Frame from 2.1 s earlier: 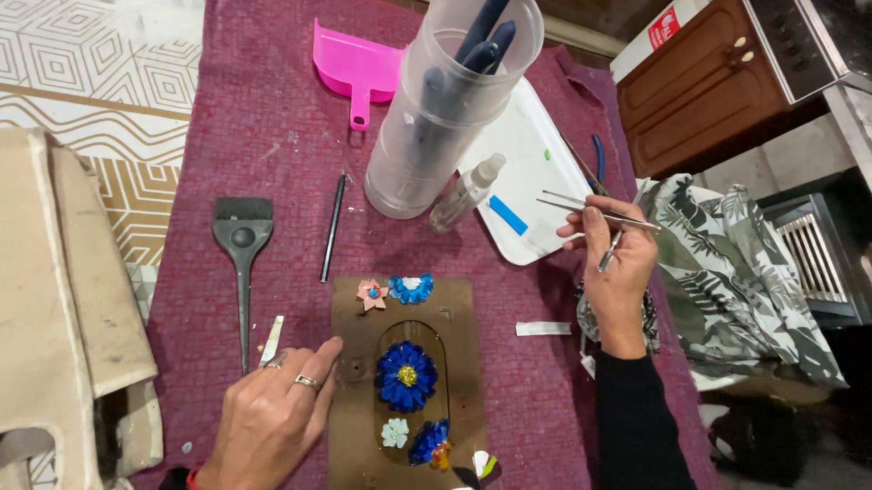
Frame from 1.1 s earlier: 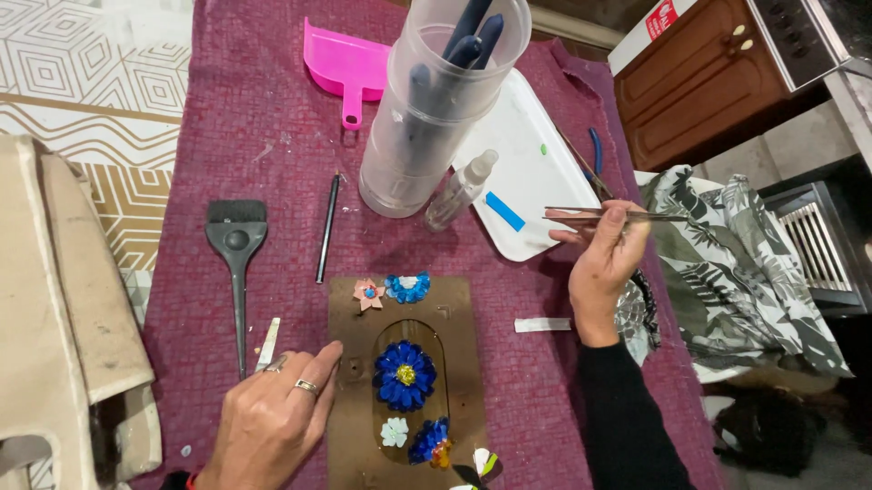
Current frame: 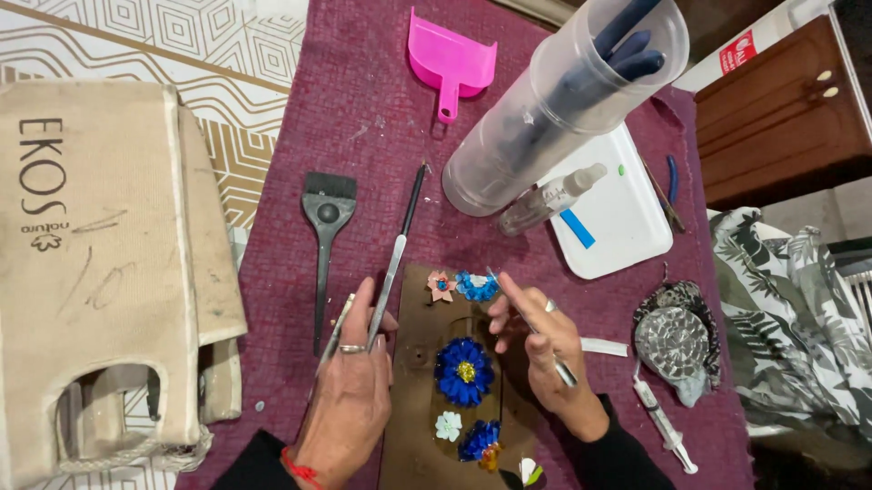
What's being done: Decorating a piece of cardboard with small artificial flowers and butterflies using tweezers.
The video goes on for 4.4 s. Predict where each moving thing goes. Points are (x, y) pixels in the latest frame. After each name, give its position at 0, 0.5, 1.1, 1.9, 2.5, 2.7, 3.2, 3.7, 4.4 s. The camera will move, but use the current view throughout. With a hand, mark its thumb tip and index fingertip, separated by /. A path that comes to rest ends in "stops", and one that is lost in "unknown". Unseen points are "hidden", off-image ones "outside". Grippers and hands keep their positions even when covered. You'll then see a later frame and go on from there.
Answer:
thin metal spatula tool: (542, 340) (509, 342) (474, 353) (463, 351) (467, 350) (471, 352) (470, 351) (467, 353) (583, 336)
left hand: (380, 348)/(367, 287) (394, 354)/(392, 302) (397, 359)/(397, 305) (394, 363)/(396, 308) (393, 359)/(394, 306) (394, 363)/(396, 308) stops
right hand: (537, 335)/(506, 276) (489, 320)/(506, 326) (458, 315)/(479, 330) (452, 311)/(470, 330) (452, 312)/(473, 329) (453, 312)/(473, 329) (455, 313)/(475, 330) (453, 315)/(473, 332) (555, 305)/(570, 305)

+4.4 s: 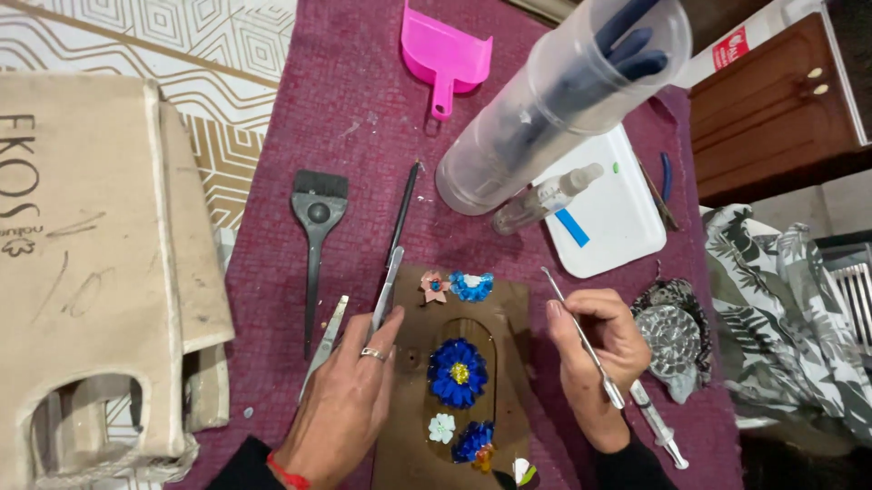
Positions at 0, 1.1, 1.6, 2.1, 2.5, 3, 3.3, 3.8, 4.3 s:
long metal tweezers: (386, 293) (381, 263) stops
thin metal spatula tool: (583, 338) (579, 350) (557, 406) (537, 404) (526, 399) (524, 402) (527, 400) (526, 406) (577, 359)
left hand: (386, 360)/(396, 312) (413, 355)/(427, 284) (440, 420)/(426, 294) (427, 427)/(409, 305) stops
right hand: (555, 306)/(571, 307) (565, 336)/(561, 325) (533, 374)/(546, 385) (518, 375)/(536, 389) (509, 378)/(524, 386) (506, 381)/(519, 386) (507, 381)/(520, 384) (506, 384)/(522, 394) (559, 349)/(567, 352)

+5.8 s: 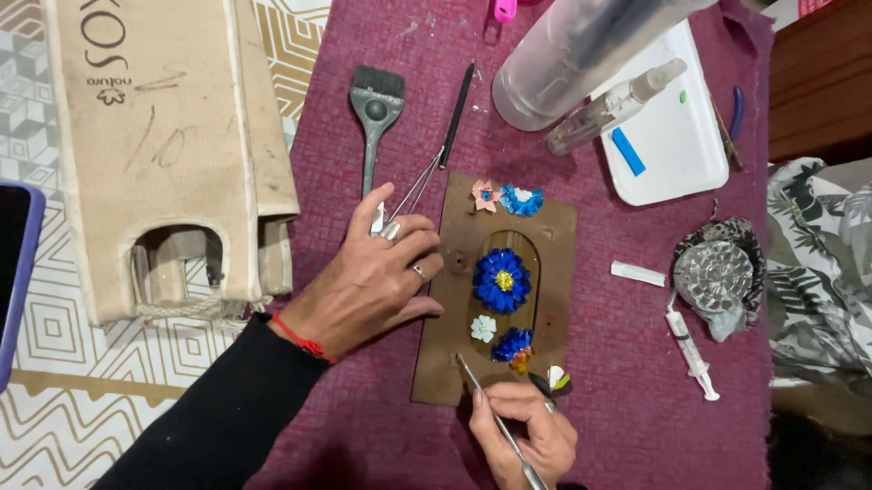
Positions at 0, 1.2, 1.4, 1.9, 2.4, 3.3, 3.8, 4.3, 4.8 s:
thin metal spatula tool: (501, 425) (511, 449) (607, 424) (593, 417) (612, 420) (665, 368) (577, 264) (534, 251) (530, 248)
left hand: (436, 315)/(435, 266) (444, 316)/(449, 282) (438, 380)/(448, 326) (489, 436)/(507, 354) (519, 422)/(542, 355) (474, 307)/(490, 275) (452, 296)/(459, 279) (434, 303)/(447, 274) (431, 309)/(443, 290)
right hand: (475, 394)/(493, 410) (495, 438)/(525, 454) (589, 399)/(608, 403) (579, 397)/(589, 409) (603, 398)/(611, 403) (665, 356)/(654, 350) (561, 253)/(575, 258) (518, 233)/(535, 243) (512, 230)/(527, 234)

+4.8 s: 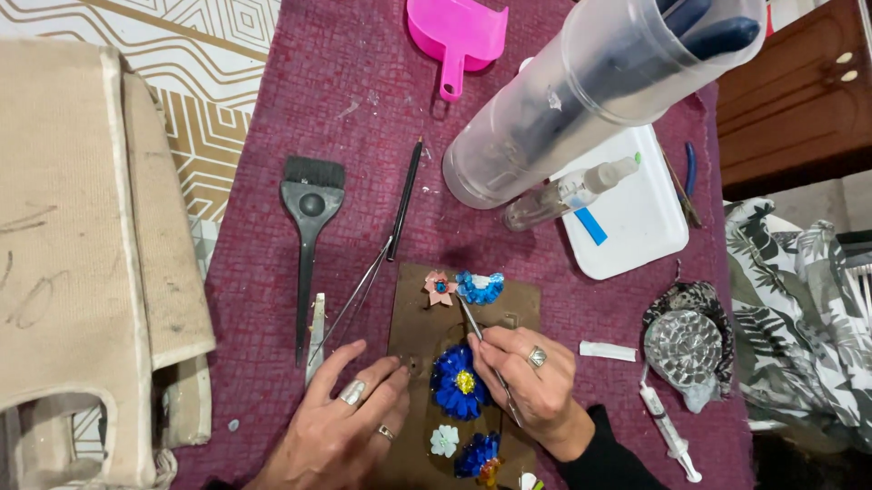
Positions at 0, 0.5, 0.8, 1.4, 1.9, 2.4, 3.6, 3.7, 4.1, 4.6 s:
thin metal spatula tool: (489, 359) (489, 362) (494, 367) (530, 327) (485, 362) (481, 363) (599, 473) (606, 476) (630, 443) (578, 316)
brown cardboard decorated with flowers: (461, 388) (461, 388) (461, 388) (461, 388) (461, 388) (461, 388) (465, 423) (467, 428) (458, 417) (473, 385)
left hand: (388, 429)/(399, 406) (389, 434)/(392, 412) (390, 425)/(393, 403) (391, 427)/(398, 399) (393, 423)/(395, 400) (389, 431)/(395, 404) (416, 425)/(434, 423) (413, 439)/(428, 441) outside/(399, 455) outside/(461, 475)
right hand: (469, 338)/(485, 345) (470, 338)/(485, 346) (471, 345)/(487, 346) (512, 316)/(521, 315) (464, 337)/(486, 354) (461, 344)/(480, 359) (560, 471)/(570, 428) (567, 477)/(577, 438) (603, 441)/(581, 410) (560, 308)/(545, 305)

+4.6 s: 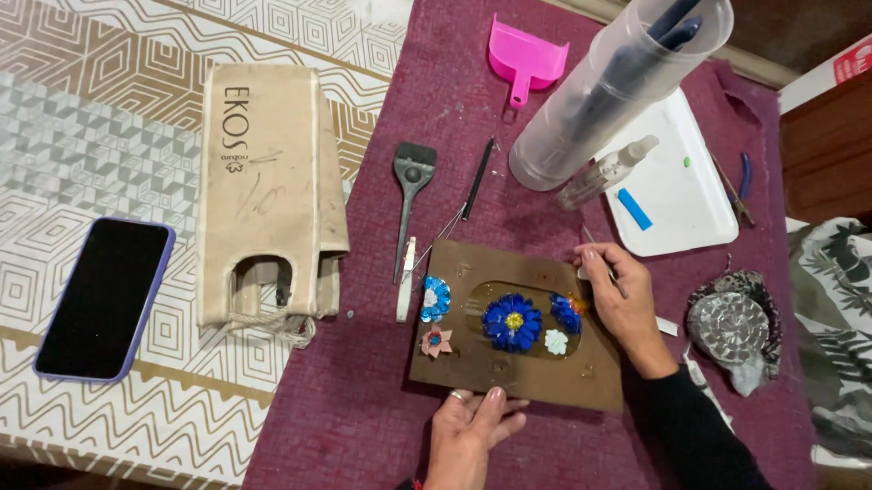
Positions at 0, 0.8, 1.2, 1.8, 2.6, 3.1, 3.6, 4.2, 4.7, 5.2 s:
thin metal spatula tool: (604, 261) (589, 248) (577, 391) (497, 420) (548, 379) (526, 396) (459, 417) (450, 410) stops
left hand: (495, 389)/(502, 378) (525, 465)/(544, 443) (439, 386)/(433, 363) (441, 379)/(451, 359) (447, 374)/(449, 360) (445, 369)/(440, 353) (431, 394)/(423, 369) (421, 409)/(424, 377) stops
right hand: (589, 253)/(578, 253) (573, 246)/(566, 236) (560, 375)/(566, 342) (484, 407)/(494, 403) (529, 374)/(525, 367) (512, 393)/(512, 383) (448, 411)/(466, 422) (439, 395)/(450, 404) stops

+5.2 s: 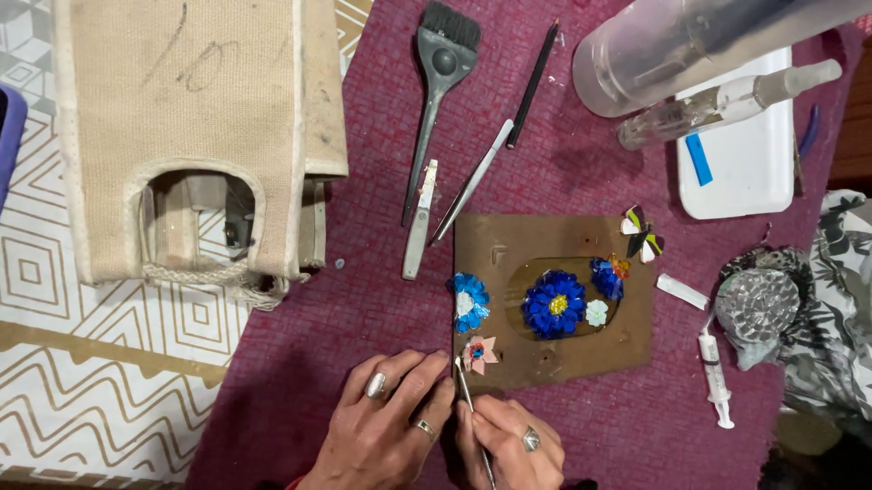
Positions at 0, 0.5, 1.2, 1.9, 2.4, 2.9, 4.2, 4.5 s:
thin metal spatula tool: (476, 422) (480, 423) (481, 424) (483, 423) (531, 423) (552, 385) (573, 371) (570, 354)
left hand: (437, 414)/(447, 373) (437, 415)/(449, 373) (436, 418)/(449, 374) (437, 417)/(450, 373) (448, 405)/(455, 368) (453, 406)/(465, 354) (449, 396)/(452, 376) (455, 394)/(461, 375)
right hand: (458, 396)/(474, 415) (466, 400)/(481, 418) (469, 398)/(483, 418) (468, 399)/(483, 418) (517, 411)/(544, 422) (537, 373)/(547, 364) (543, 361)/(567, 369) (538, 346)/(560, 352)

